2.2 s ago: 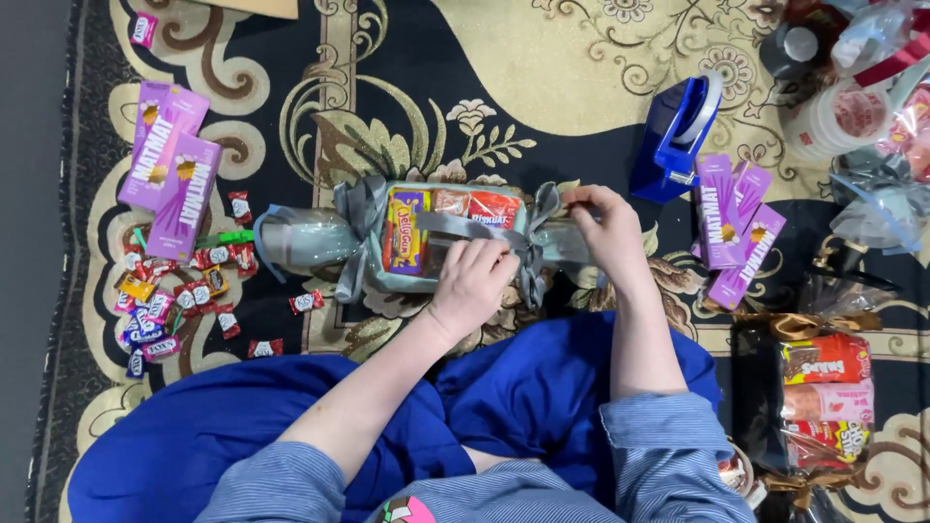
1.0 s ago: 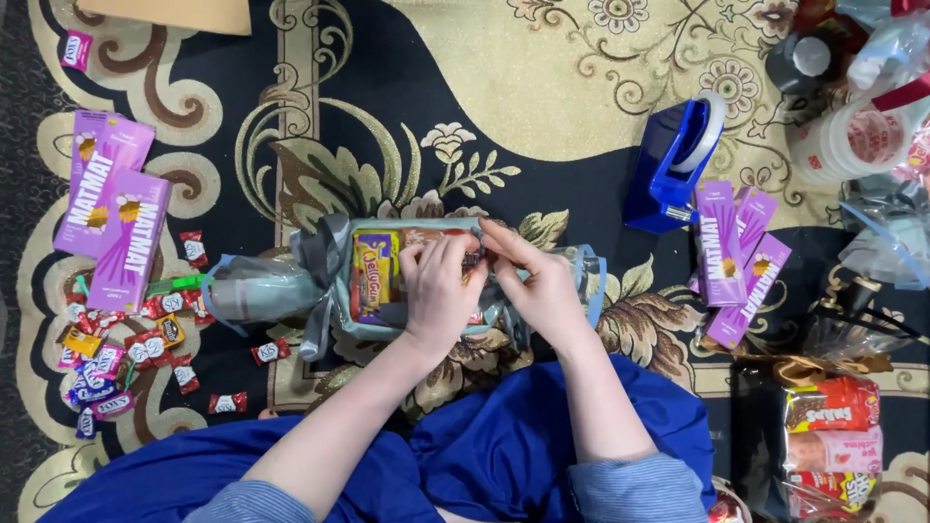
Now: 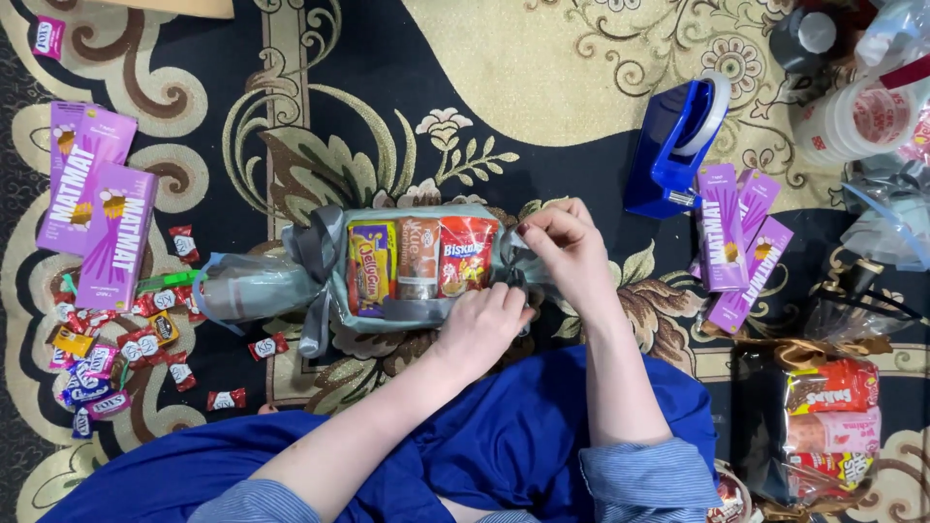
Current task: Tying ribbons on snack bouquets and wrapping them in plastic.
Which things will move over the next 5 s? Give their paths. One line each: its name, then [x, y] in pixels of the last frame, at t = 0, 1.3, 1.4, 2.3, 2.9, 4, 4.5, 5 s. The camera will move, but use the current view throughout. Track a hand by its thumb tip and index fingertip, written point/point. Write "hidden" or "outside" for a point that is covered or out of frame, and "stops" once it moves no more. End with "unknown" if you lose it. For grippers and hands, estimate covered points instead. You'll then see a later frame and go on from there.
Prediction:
mint snack bouquet with purple-yellow JellyGum pack and grey ribbons: [417, 264] [414, 276] [424, 271] [452, 154] [451, 162] [450, 169] stops
left hand: [532, 306]/[512, 297] [335, 313]/[329, 312] [310, 269]/[311, 262] [403, 278]/[407, 265] [454, 304]/[457, 294] [413, 275]/[409, 259] [414, 274]/[409, 266] [399, 272]/[399, 276]
right hand: [525, 228]/[524, 230] [447, 281]/[440, 248] [418, 337]/[397, 273] [503, 258]/[518, 248] [454, 260]/[443, 244] [505, 281]/[510, 269] [494, 277]/[502, 266] [535, 273]/[537, 282]

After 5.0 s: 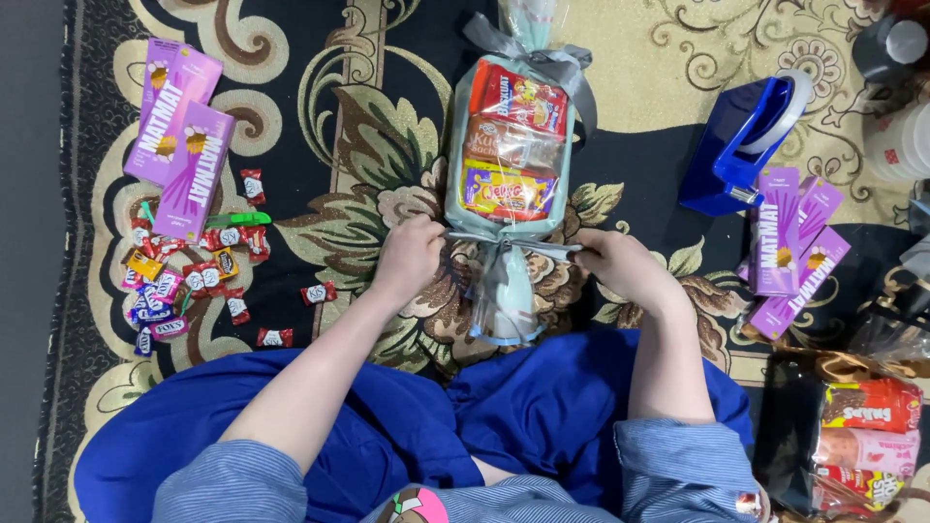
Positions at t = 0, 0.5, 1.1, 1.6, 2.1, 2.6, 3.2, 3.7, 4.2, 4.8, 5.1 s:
mint snack bouquet with purple-yellow JellyGum pack and grey ribbons: [514, 147] [514, 148] [516, 150] [512, 149] [512, 150] [535, 161] stops
bunch of purple Matmat boxes: [792, 247] [792, 247] [792, 247] [792, 247] [792, 247] [792, 247] [792, 247] [797, 233] [807, 266] [804, 278] [815, 274]
left hand: [444, 243]/[443, 247] [461, 255]/[468, 250] [447, 246]/[451, 234] [445, 223]/[446, 187] [460, 228]/[448, 192] [462, 260]/[452, 220] stops
right hand: [581, 259]/[581, 269] [560, 245]/[556, 249] [565, 256]/[570, 250] [562, 218]/[562, 201] [558, 211]/[560, 211] [581, 222]/[592, 219] [594, 222]/[605, 225] [757, 242]/[814, 230] [761, 275]/[846, 258] [732, 230]/[758, 217] [732, 233]/[757, 215]

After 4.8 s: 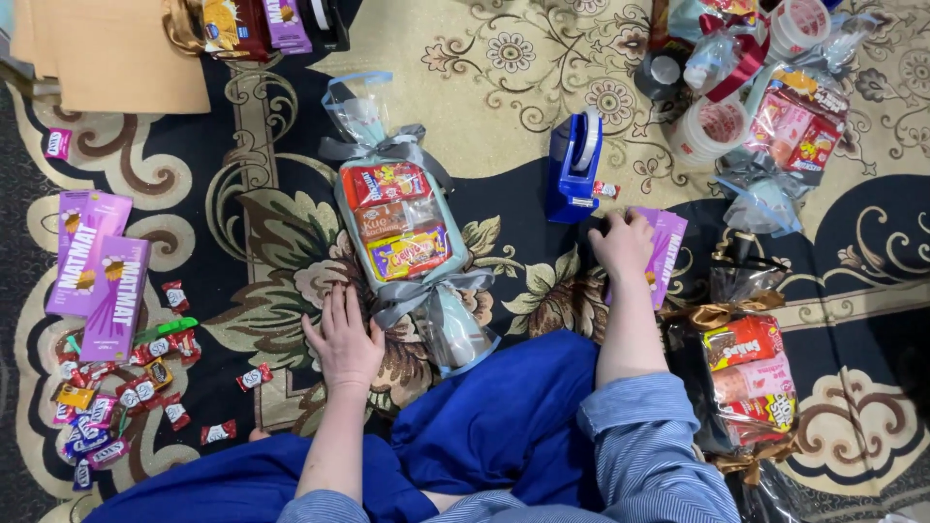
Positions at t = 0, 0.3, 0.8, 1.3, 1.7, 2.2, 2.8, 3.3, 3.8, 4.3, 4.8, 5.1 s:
mint snack bouquet with pink and red packs and grey ribbons: [796, 123] [796, 123] [796, 123] [796, 123] [796, 123] [793, 123] [786, 130] [789, 168] [813, 156] [815, 160] [516, 170] [502, 189]
right hand: [593, 232]/[609, 216] [590, 234]/[605, 215] [550, 261]/[580, 228] [542, 269]/[578, 229] [719, 222]/[728, 209] [740, 205]/[742, 212] [750, 201]/[760, 200] [761, 203]/[763, 199] [805, 174]/[788, 165] [778, 226]/[774, 221] [555, 234]/[569, 218] [535, 239]/[546, 234]

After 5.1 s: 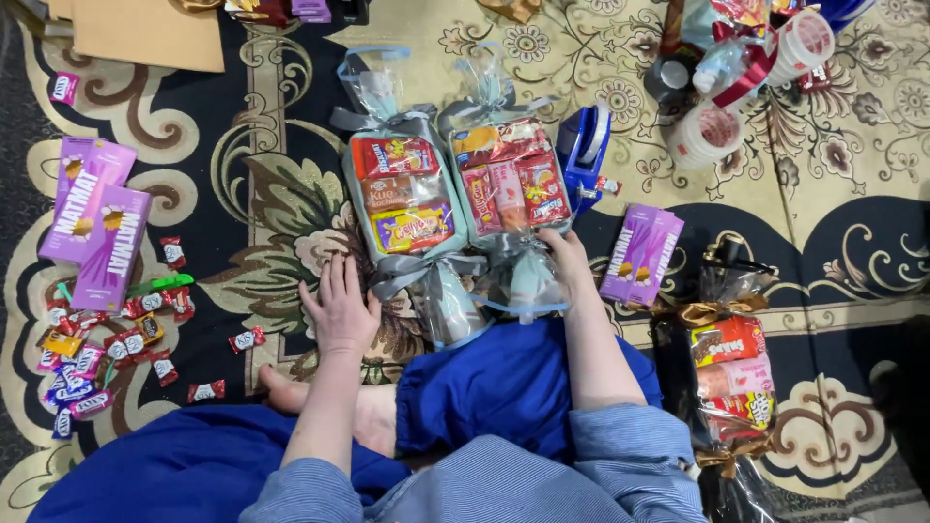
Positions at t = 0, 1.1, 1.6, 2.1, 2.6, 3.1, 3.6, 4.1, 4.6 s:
mint snack bouquet with purple-yellow JellyGum pack and grey ribbons: [405, 193] [390, 185] stops
mint snack bouquet with pink and red packs and grey ribbons: [509, 177] [520, 183] [517, 180] [521, 158] [886, 144] [795, 170] [805, 177] stops
black snack bouquet with gold ribbons: [724, 378] [724, 378] [724, 378] [724, 378] [724, 378] [724, 378] [745, 368] [760, 387] hidden
left hand: [370, 294]/[350, 257] [363, 237]/[338, 232] [370, 280]/[347, 260] [376, 304]/[357, 288] [376, 302]/[356, 293] [376, 304]/[356, 293] [382, 294]/[364, 284] [385, 300]/[368, 288] [379, 289]/[363, 279]
right hand: [537, 229]/[548, 226] [532, 227]/[564, 224] [528, 227]/[558, 232] [540, 198]/[549, 202] [832, 206]/[813, 192] [790, 207]/[792, 217] [778, 387]/[772, 403] [776, 388]/[771, 396] unknown

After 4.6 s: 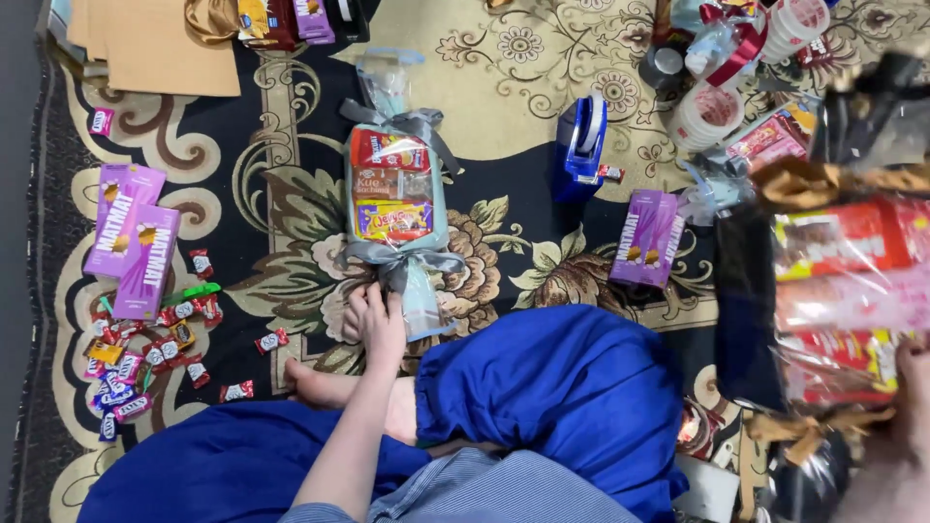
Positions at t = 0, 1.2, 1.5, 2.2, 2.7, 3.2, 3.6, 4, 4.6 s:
mint snack bouquet with purple-yellow JellyGum pack and grey ribbons: [394, 186] [375, 167] [367, 166] stops
left hand: [396, 290]/[382, 282] [387, 226]/[346, 189] [465, 242]/[472, 234] [494, 258]/[476, 247] [493, 249]/[490, 248] [469, 249]/[475, 240] [508, 260]/[494, 258] [475, 257]/[466, 249] [469, 253]/[477, 251]

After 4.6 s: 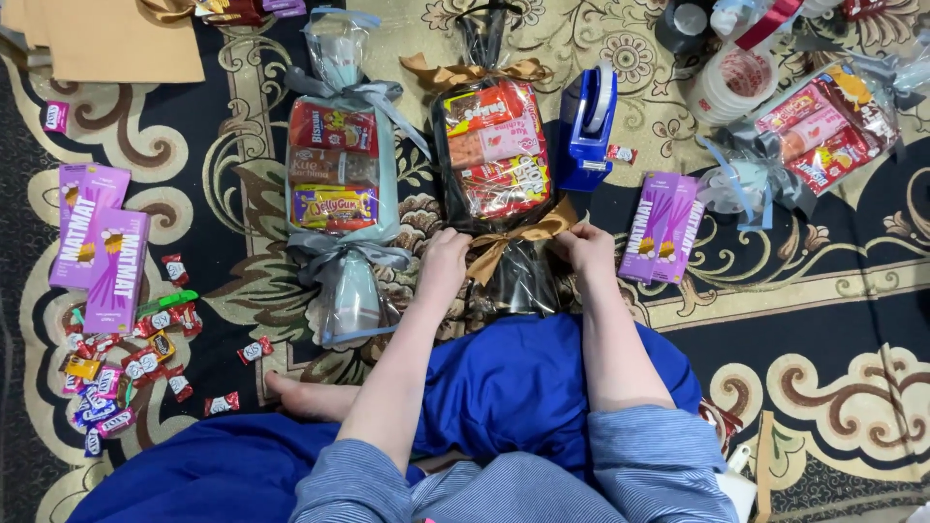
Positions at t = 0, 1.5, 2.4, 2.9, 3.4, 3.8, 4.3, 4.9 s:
black snack bouquet with gold ribbons: [494, 148] [478, 174] [404, 207] [444, 225] [487, 149] [479, 155] stops
left hand: [466, 245]/[474, 242] [433, 210]/[418, 198] [353, 206]/[359, 137] [437, 146]/[457, 74] [449, 252]/[461, 237] [464, 254]/[468, 245] [477, 279]/[465, 228] [475, 251]/[465, 238]
right hand: [561, 236]/[562, 235] [514, 196]/[518, 208] [502, 235]/[528, 163] [526, 218]/[513, 172] [536, 176]/[540, 176] [503, 237]/[510, 231] [513, 223]/[518, 225] [557, 240]/[564, 228]

